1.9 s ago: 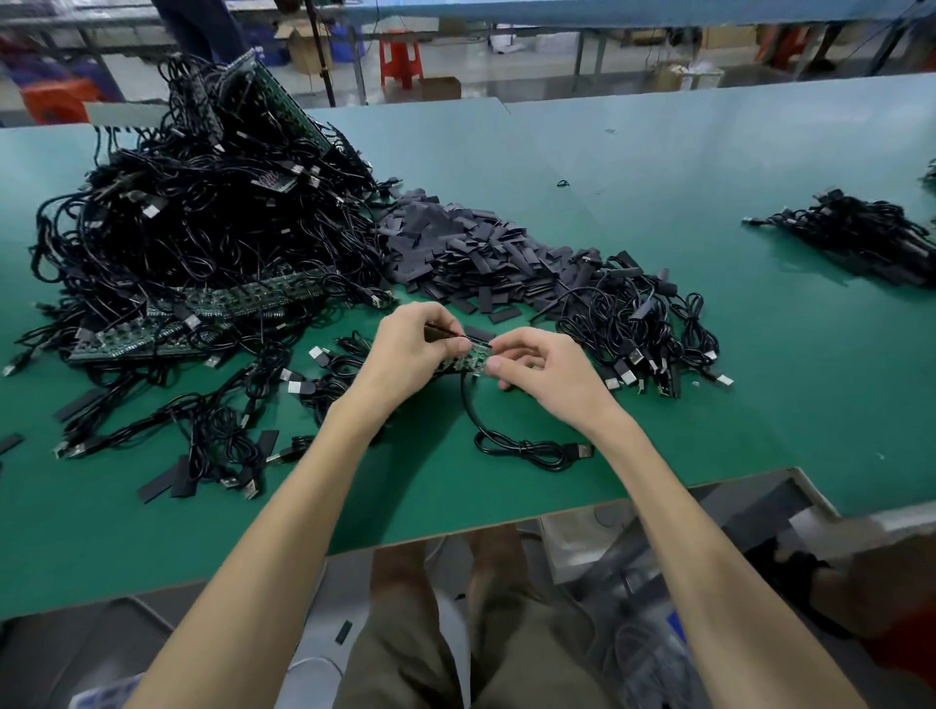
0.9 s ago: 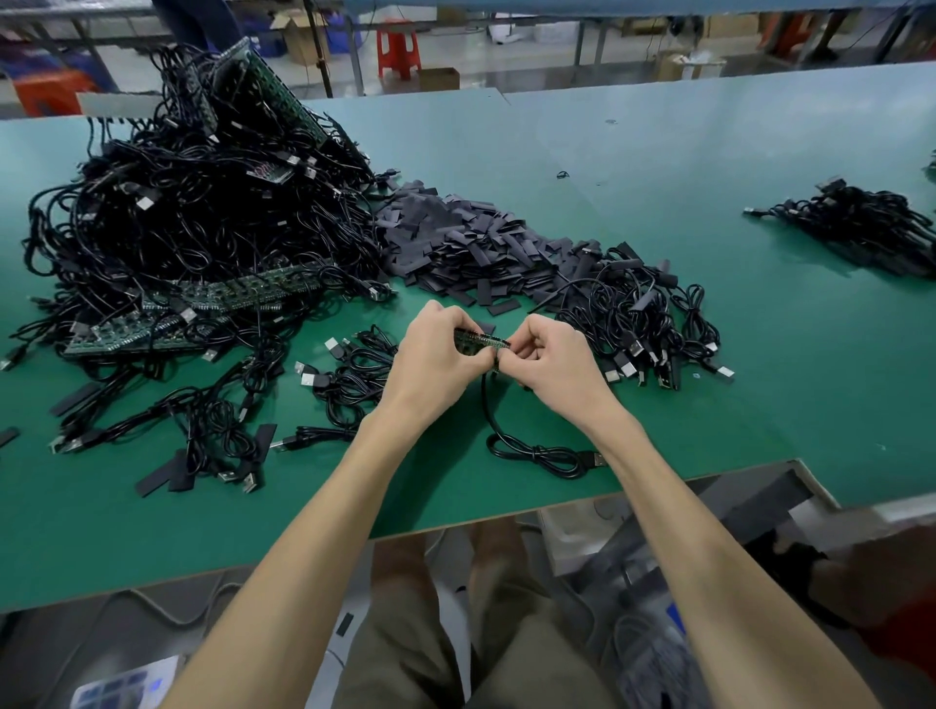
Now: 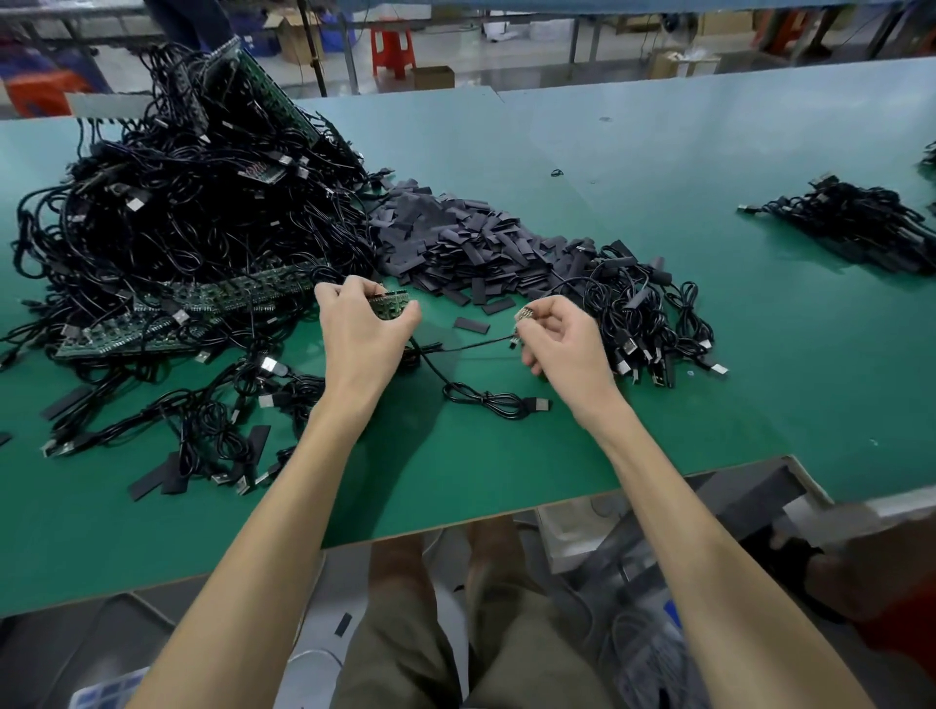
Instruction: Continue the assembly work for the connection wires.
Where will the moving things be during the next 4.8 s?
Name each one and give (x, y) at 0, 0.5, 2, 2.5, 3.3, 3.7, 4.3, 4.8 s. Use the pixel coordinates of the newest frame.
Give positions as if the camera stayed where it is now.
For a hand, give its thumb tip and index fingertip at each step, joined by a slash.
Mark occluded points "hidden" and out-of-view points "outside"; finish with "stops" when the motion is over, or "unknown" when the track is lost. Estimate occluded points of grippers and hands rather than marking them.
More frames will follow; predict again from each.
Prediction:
green circuit board strip with cables: (377, 306) (362, 315) (366, 324) stops
black bundled USB cable: (461, 346) (475, 363) (494, 369) (496, 390) (497, 402) stops
black bundled USB cable: (486, 399) (485, 391) (452, 423) stops
left hand: (415, 302)/(384, 297) (392, 316)/(367, 304) (458, 307)/(463, 312) (476, 329)/(482, 321) (469, 313)/(473, 305) (465, 312)/(470, 305) (465, 318)/(472, 300) (466, 321)/(473, 298)
right hand: (521, 326)/(520, 325) (602, 297)/(587, 283) (546, 304)/(534, 297) (514, 326)/(509, 328) (503, 331)/(505, 341) (508, 334)/(503, 349) stops

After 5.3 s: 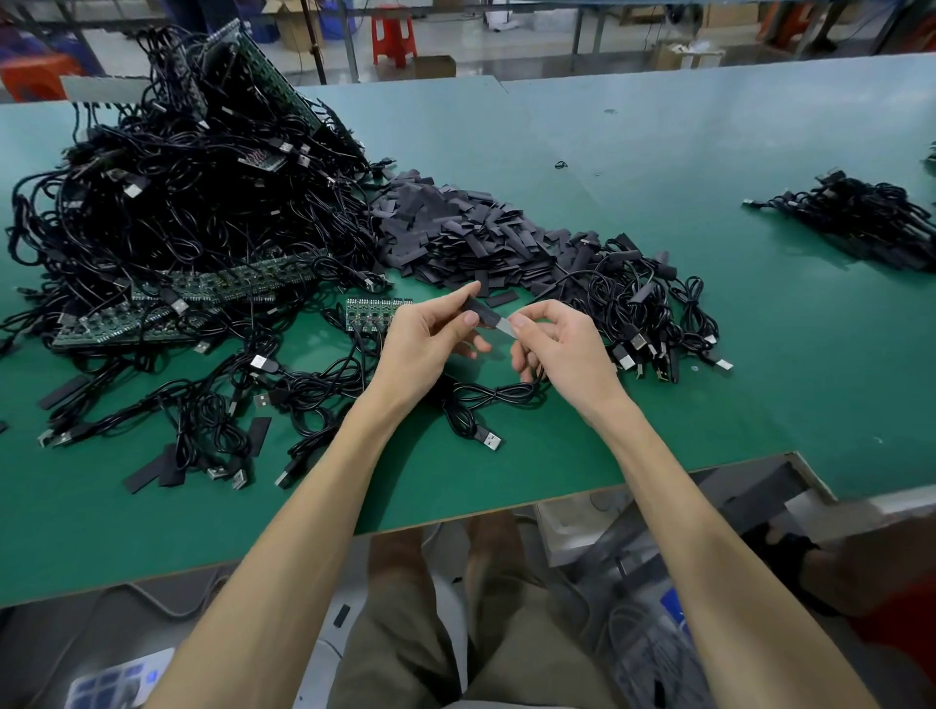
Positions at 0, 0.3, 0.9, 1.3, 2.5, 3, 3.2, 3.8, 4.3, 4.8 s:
black bundled USB cable: (505, 393) (504, 395) (501, 395) (502, 390) (505, 396) (509, 396) (513, 393) (519, 407) (525, 410) (542, 418)
flat black sleeve casing: (483, 311) (481, 312) (481, 322) (474, 318) (485, 335) (487, 331) (489, 318) stops
left hand: (470, 320)/(472, 287) (476, 322)/(473, 287) (487, 333)/(488, 319) (479, 321)/(476, 316) (476, 325)/(472, 348) (481, 313)/(484, 337) (470, 309)/(479, 309) (482, 320)/(480, 308) stops
right hand: (516, 318)/(512, 328) (510, 321)/(505, 330) (508, 325)/(505, 335) (511, 324)/(509, 332) (498, 329)/(501, 351) (500, 323)/(501, 348) (514, 315)/(508, 340) stops

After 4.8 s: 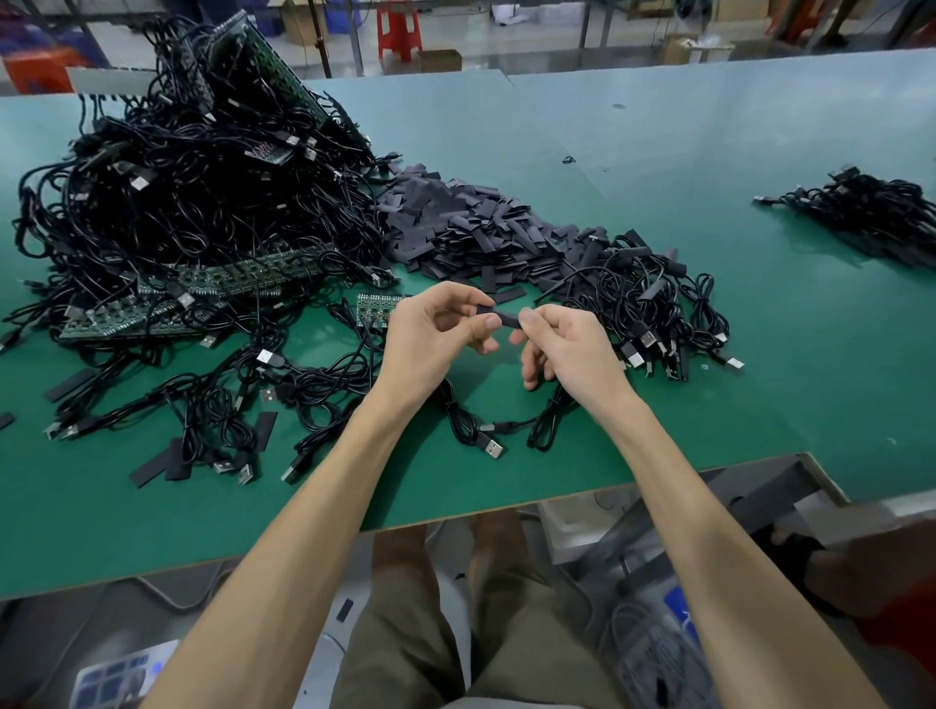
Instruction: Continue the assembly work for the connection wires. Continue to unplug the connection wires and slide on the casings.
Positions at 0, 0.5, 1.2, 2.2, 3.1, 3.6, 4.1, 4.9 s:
green circuit board strip with cables: (377, 310) (377, 310) (377, 310) (377, 310) (377, 310) (377, 310) (377, 310) (478, 321)
black bundled USB cable: (550, 417) (550, 416) (553, 416) (554, 390) (538, 347) (559, 271) (593, 281) hidden
black bundled USB cable: (461, 420) (461, 420) (461, 420) (461, 420) (461, 420) (461, 420) (461, 420) (499, 456)
flat black sleeve casing: (500, 317) (495, 322) (494, 323) (461, 282) (537, 238) (584, 212) hidden hidden
left hand: (495, 320)/(486, 309) (500, 331)/(490, 318) (501, 331)/(490, 319) (451, 279)/(440, 275) (541, 354)/(519, 339) (561, 242)/(560, 246) (483, 276)/(510, 259) (498, 323)/(499, 320)
right hand: (526, 311)/(517, 344) (522, 311)/(515, 346) (522, 313)/(514, 346) (514, 317)/(511, 330) (562, 283)/(551, 299) (514, 327)/(509, 325) (511, 328)/(504, 326) (498, 341)/(502, 341)

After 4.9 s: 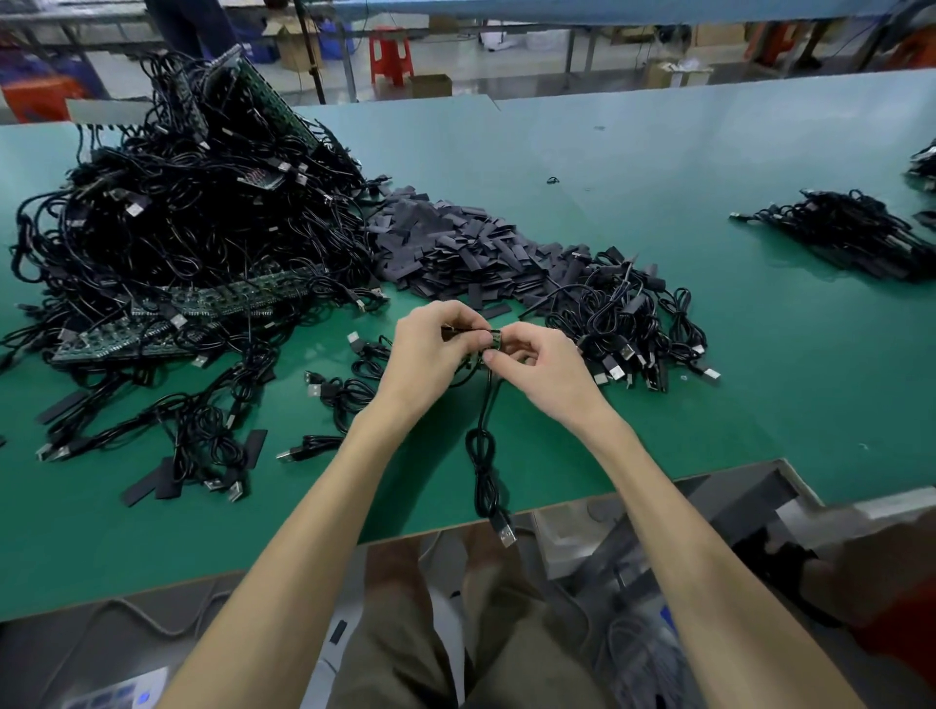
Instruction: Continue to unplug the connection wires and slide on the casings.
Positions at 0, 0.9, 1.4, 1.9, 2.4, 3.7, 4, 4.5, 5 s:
green circuit board strip with cables: (462, 338) (466, 346) (444, 341) (381, 341) stops
black bundled USB cable: (483, 468) (486, 470) (500, 458) (504, 435) (505, 442) (512, 444) stops
flat black sleeve casing: (496, 310) (496, 310) (496, 310) (498, 306) (487, 333) (470, 331) (471, 334) (475, 335) (479, 343)
left hand: (484, 338)/(484, 336) (484, 346)/(483, 341) (459, 336)/(457, 331) (483, 326)/(492, 295) (477, 332)/(481, 322) (479, 340)/(476, 322) (472, 342)/(475, 329) (478, 340)/(484, 330) (486, 347)/(492, 336)
right hand: (484, 356)/(488, 356) (492, 355)/(505, 359) (501, 340)/(510, 342) (527, 319)/(527, 317) (511, 331)/(510, 327) (509, 337)/(499, 327) (511, 337)/(497, 328) (513, 339)/(499, 328) (502, 348)/(496, 329)

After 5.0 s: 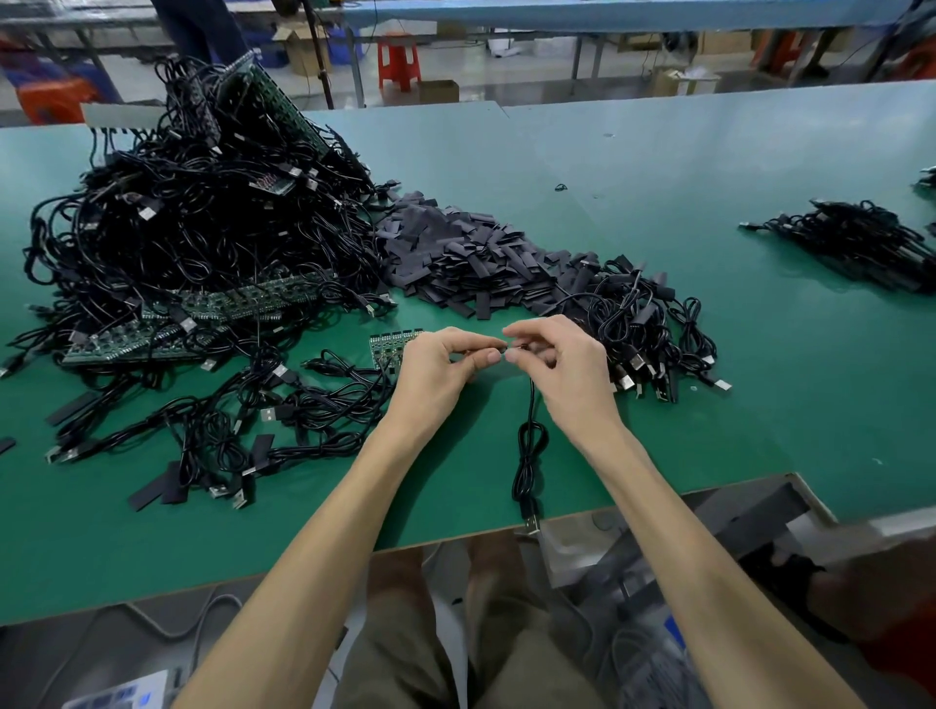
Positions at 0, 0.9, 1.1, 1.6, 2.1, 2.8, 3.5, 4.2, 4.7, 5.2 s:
black bundled USB cable: (529, 458) (542, 444) (545, 449) (546, 454) (545, 454) (545, 460) (544, 452) (558, 454) stops
flat black sleeve casing: (488, 351) (491, 347) (495, 354) (495, 352) (486, 346) (482, 347) (479, 340) stops
left hand: (495, 354)/(501, 343) (474, 352)/(488, 340) (477, 363)/(487, 343) (490, 354)/(500, 344) (485, 337)/(488, 345) (493, 340)/(492, 368) (481, 319)/(487, 347) (493, 343)/(493, 345) stops
right hand: (512, 355)/(506, 336) (513, 344)/(512, 344) (509, 353)/(514, 359) (507, 355)/(515, 360) (509, 345)/(513, 352) (505, 355)/(513, 360) (501, 359)/(501, 363) stops

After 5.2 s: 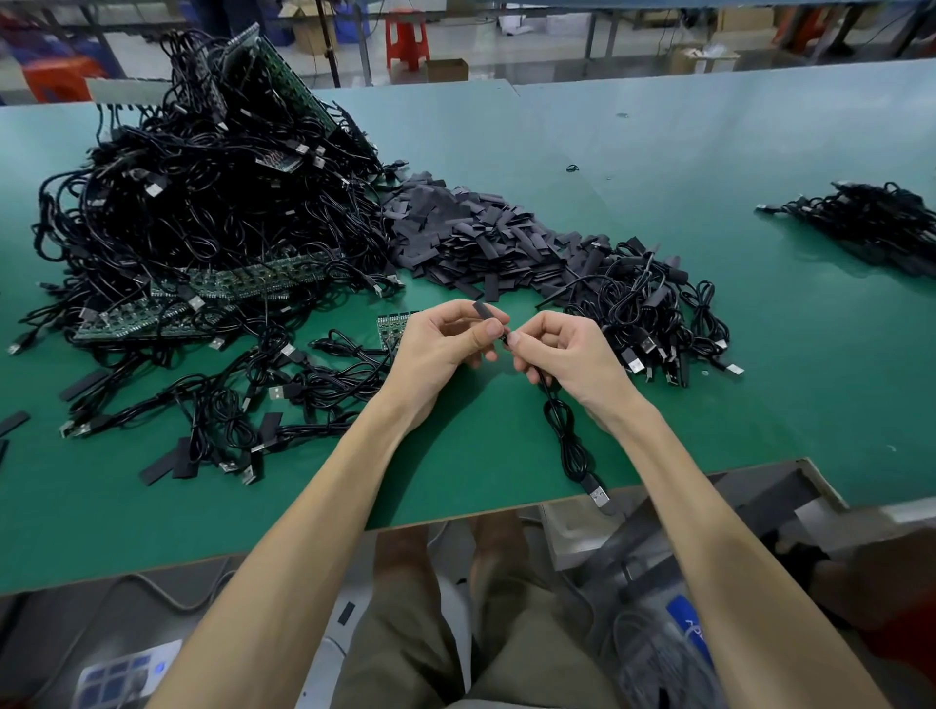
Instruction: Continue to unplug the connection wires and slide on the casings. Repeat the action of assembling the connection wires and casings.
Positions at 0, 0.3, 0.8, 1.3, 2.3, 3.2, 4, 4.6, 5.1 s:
green circuit board strip with cables: (393, 330) (393, 330) (393, 330) (393, 330) (393, 330) (393, 330) (393, 330) (415, 330) (480, 335)
black bundled USB cable: (567, 437) (574, 436) (568, 431) (570, 430) (471, 375) (535, 357) (620, 292) hidden hidden
flat black sleeve casing: (487, 314) (489, 314) (489, 315) (490, 320) (440, 275) hidden hidden hidden hidden
left hand: (501, 325)/(502, 324) (501, 330)/(504, 327) (505, 331)/(504, 329) (507, 338)/(506, 333) (433, 277)/(444, 269) (536, 368)/(535, 346) (594, 287)/(606, 260) (425, 328)/(418, 313) (499, 345)/(495, 330)
right hand: (510, 338)/(515, 350) (505, 342)/(515, 352) (511, 335)/(511, 345) (514, 337)/(514, 348) (499, 344)/(494, 325) (545, 300)/(532, 319) (519, 346)/(515, 353) (513, 342)/(502, 340) (505, 354)/(509, 344)

